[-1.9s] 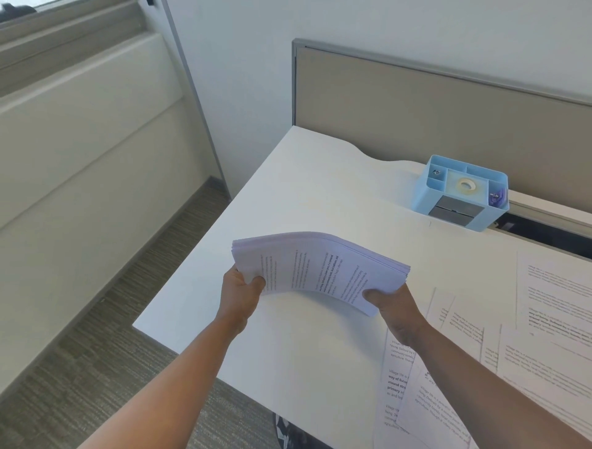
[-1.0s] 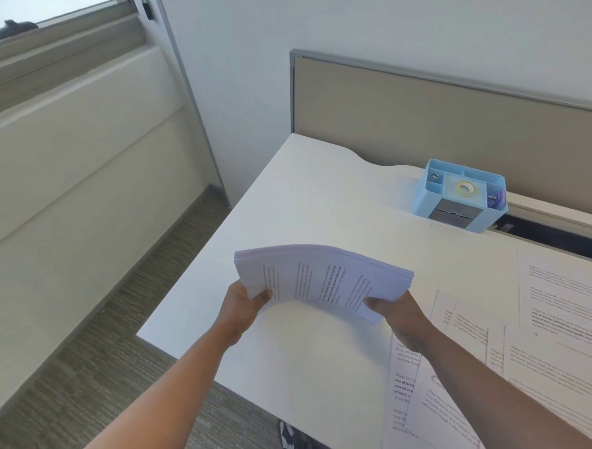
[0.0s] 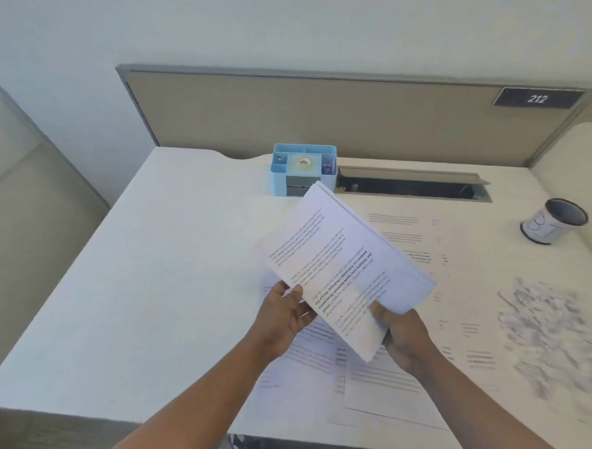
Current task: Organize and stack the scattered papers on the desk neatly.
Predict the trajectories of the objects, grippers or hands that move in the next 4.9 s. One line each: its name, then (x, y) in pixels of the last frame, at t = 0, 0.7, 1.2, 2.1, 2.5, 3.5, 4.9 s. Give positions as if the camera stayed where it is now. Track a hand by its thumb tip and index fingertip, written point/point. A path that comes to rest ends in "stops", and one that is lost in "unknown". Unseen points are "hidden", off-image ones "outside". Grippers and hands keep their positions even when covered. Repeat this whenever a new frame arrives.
stack of printed papers: (344, 268) (388, 299) (397, 324) (380, 288) (377, 289) (376, 288) (385, 285)
printed paper sheet: (303, 366) (303, 366) (303, 366) (303, 366) (303, 366) (310, 338) (302, 265)
left hand: (299, 288)/(304, 282) (344, 293)/(350, 287) (356, 307)/(361, 305) (313, 297)/(291, 283) (307, 288)/(292, 288) (318, 301)/(299, 299) (264, 227)/(269, 232)
right hand: (370, 305)/(370, 290) (448, 309)/(432, 300) (422, 321)/(414, 313) (403, 291)/(399, 285) (400, 292)/(394, 287) (399, 293)/(393, 287) (393, 286)/(386, 278)

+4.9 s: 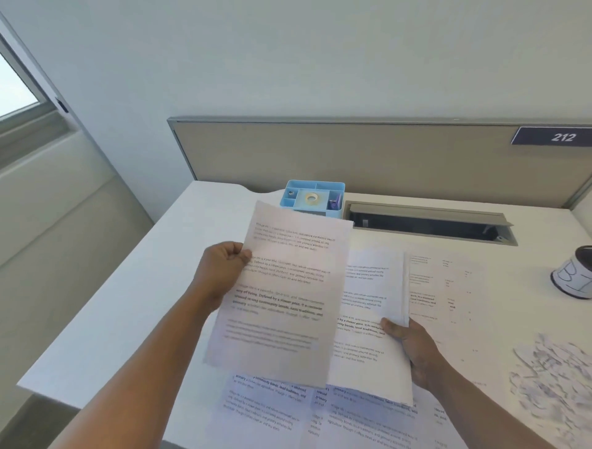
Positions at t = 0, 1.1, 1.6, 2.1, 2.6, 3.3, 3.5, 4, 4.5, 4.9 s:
stack of printed papers: (372, 324) (339, 341) (359, 348) (358, 350) (365, 346) (351, 349) (348, 354) (296, 331) (197, 306) (158, 275)
printed paper sheet: (282, 294) (343, 343) hidden hidden hidden hidden hidden hidden hidden hidden
printed paper sheet: (264, 407) (264, 407) (264, 407) (269, 361) (272, 307) (358, 370) hidden hidden hidden hidden
left hand: (248, 255)/(252, 261) (305, 310)/(300, 288) (268, 351)/(250, 331) (259, 338)/(256, 339) (253, 274)/(254, 272) (312, 324)/(314, 316) (306, 327)/(309, 319) (258, 330)/(266, 319) (170, 312)/(179, 300) (145, 289)/(147, 275)
right hand: (379, 325)/(375, 317) (366, 347)/(363, 334) (382, 359)/(380, 345) (382, 363)/(379, 348) (377, 355)/(376, 341) (399, 321)/(379, 324) (377, 341)/(372, 327) (317, 326)/(317, 315) (210, 299)/(216, 290) (202, 291)/(206, 292)

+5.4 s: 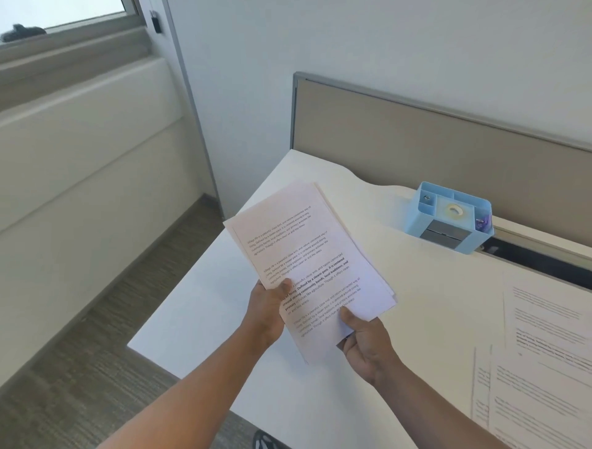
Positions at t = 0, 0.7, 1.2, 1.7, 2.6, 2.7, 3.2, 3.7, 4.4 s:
stack of printed papers: (310, 268) (314, 279) (314, 288) (313, 290) (312, 287) (311, 290) (310, 295) stops
left hand: (293, 285)/(290, 268) (249, 289)/(252, 276) (249, 277)/(254, 268) (243, 286)/(255, 271) (247, 294)/(260, 286) (245, 293)/(260, 282) (245, 296)/(260, 286) (248, 296)/(256, 281) (250, 301)/(260, 287)
right hand: (338, 309)/(339, 293) (360, 303)/(358, 287) (363, 321)/(355, 305) (365, 322)/(356, 304) (352, 317)/(350, 301) (353, 317)/(352, 300) (349, 325)/(348, 305) stops

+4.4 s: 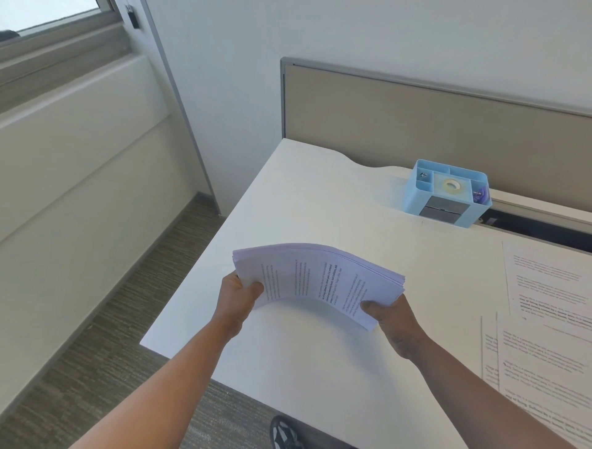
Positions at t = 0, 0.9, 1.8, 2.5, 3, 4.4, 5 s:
stack of printed papers: (317, 280) (335, 280) outside (522, 328) (489, 326) (500, 322) (505, 322)
printed paper sheet: (549, 287) (549, 287) (549, 287) (549, 287) (549, 287) outside outside
left hand: (257, 290)/(267, 275) (276, 276)/(280, 268) (547, 348)/(548, 336) (487, 314)/(493, 307) (464, 308)/(467, 304) (475, 307)/(476, 301) (479, 306)/(480, 300)
right hand: (361, 306)/(356, 287) (372, 305)/(371, 291) outside outside outside outside outside

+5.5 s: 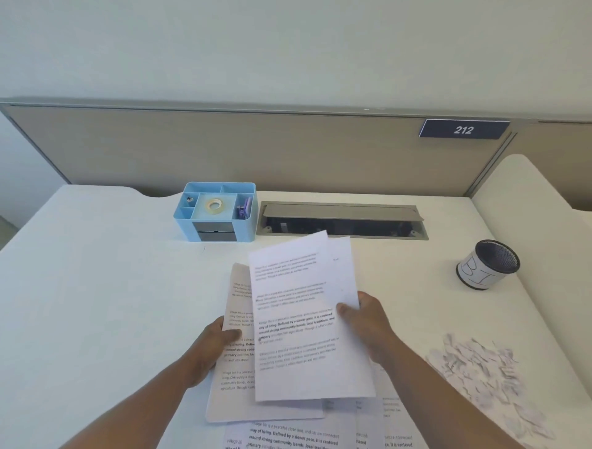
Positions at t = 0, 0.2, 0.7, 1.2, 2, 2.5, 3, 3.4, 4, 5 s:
stack of printed papers: (240, 356) (246, 359) (268, 342) stops
printed paper sheet: (298, 319) (277, 331) (268, 342) (267, 342) hidden hidden hidden hidden hidden hidden
printed paper sheet: (344, 278) (322, 289) (339, 317) (368, 294) (270, 340) hidden hidden hidden hidden hidden
printed paper sheet: (334, 288) (334, 288) (334, 288) (334, 288) (334, 288) (334, 288) (334, 288) (332, 278) (360, 256) (274, 335)
left hand: (238, 334)/(245, 326) (236, 315)/(249, 324) (242, 330)/(244, 325) (242, 331)/(243, 325) (248, 328)/(245, 324) stops
right hand: (342, 306)/(338, 302) (319, 318)/(315, 312) (362, 300)/(355, 309) (391, 295)/(380, 292) (306, 320)/(296, 318) (353, 304)/(377, 292) (341, 311)/(363, 299) (344, 311)/(348, 308) (403, 272)/(398, 265) (308, 341)/(303, 337)

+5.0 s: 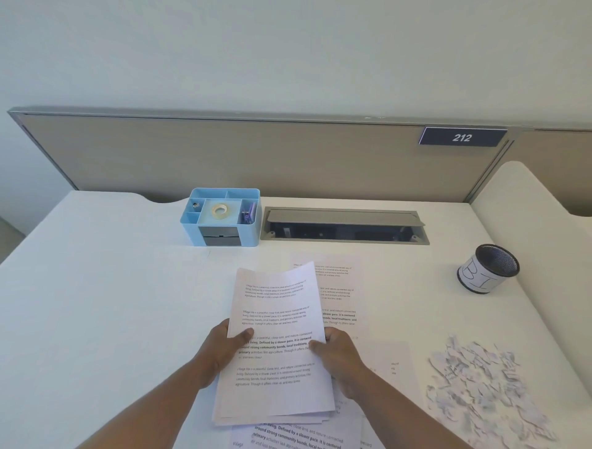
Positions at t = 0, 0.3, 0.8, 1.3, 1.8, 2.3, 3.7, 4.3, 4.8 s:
stack of printed papers: (274, 347) (276, 344) (276, 344) (276, 346) (277, 345) (278, 332) (241, 365) (194, 358) (189, 363)
printed paper sheet: (339, 294) (339, 294) (339, 294) (339, 289) (338, 278) (362, 252) (163, 418) hidden hidden
left hand: (253, 331)/(250, 327) (252, 331)/(248, 327) (251, 331)/(248, 327) (251, 331)/(248, 328) (251, 332)/(249, 328) (250, 334)/(249, 328) (203, 339)/(219, 334) (135, 344)/(153, 336) (108, 347)/(143, 341)
right hand: (313, 343)/(307, 339) (354, 315)/(369, 300) (352, 314)/(366, 304) (341, 317)/(362, 304) (369, 310)/(375, 311) (402, 260)/(396, 260) (279, 357)/(296, 329) (224, 384)/(237, 352) (212, 392)/(226, 367)

